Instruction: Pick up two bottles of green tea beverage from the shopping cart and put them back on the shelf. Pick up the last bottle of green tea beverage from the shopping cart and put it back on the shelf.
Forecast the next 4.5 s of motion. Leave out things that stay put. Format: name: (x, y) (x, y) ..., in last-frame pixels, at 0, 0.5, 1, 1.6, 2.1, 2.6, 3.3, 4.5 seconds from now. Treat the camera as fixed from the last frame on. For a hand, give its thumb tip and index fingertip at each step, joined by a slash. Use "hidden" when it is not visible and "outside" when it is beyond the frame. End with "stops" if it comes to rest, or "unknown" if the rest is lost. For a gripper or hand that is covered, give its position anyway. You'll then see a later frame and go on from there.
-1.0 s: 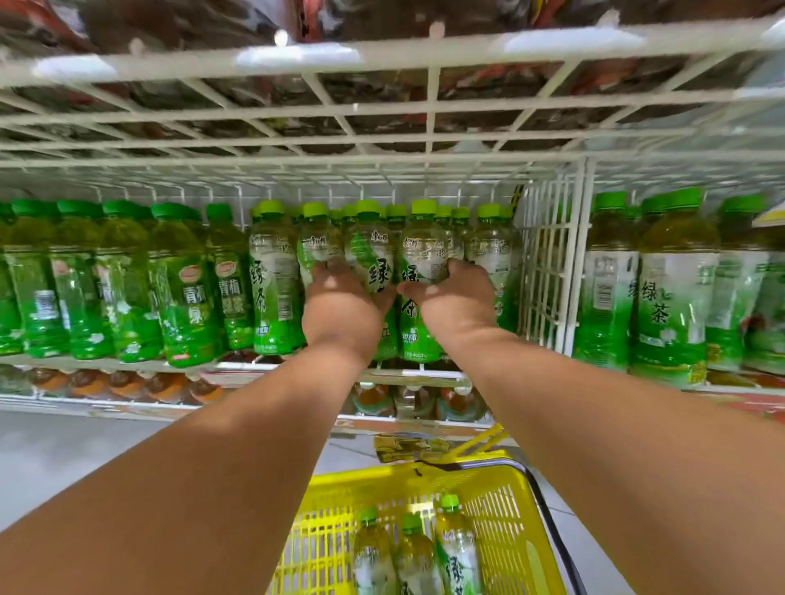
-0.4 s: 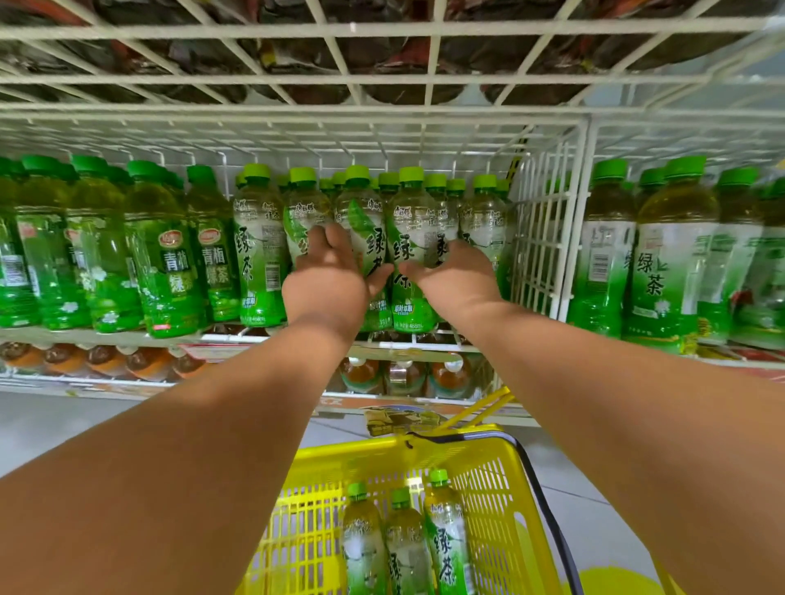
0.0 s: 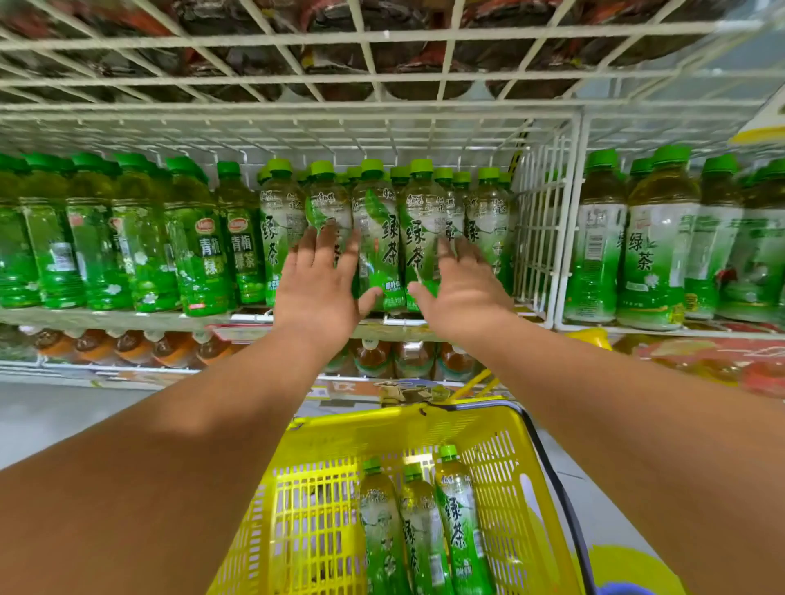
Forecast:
green tea bottle: (383, 532) (383, 532) (383, 532) (383, 532) (383, 529) (377, 531) (374, 484) (425, 228)
green tea bottle: (424, 539) (424, 539) (424, 539) (424, 539) (424, 536) (421, 537) (438, 488) (478, 235)
left hand: (378, 285)/(350, 230) (364, 394)/(338, 324) (384, 530)/(343, 456) (391, 547)/(356, 481) (403, 536)/(357, 505) (395, 534)/(370, 542) (401, 503)/(368, 502) (463, 236)/(404, 245)
right hand: (411, 281)/(442, 236) (408, 393)/(431, 326) (428, 543)/(447, 465) (412, 548)/(432, 480) (415, 541)/(426, 526) (404, 544)/(431, 526) (413, 518)/(451, 465) (464, 239)/(504, 216)

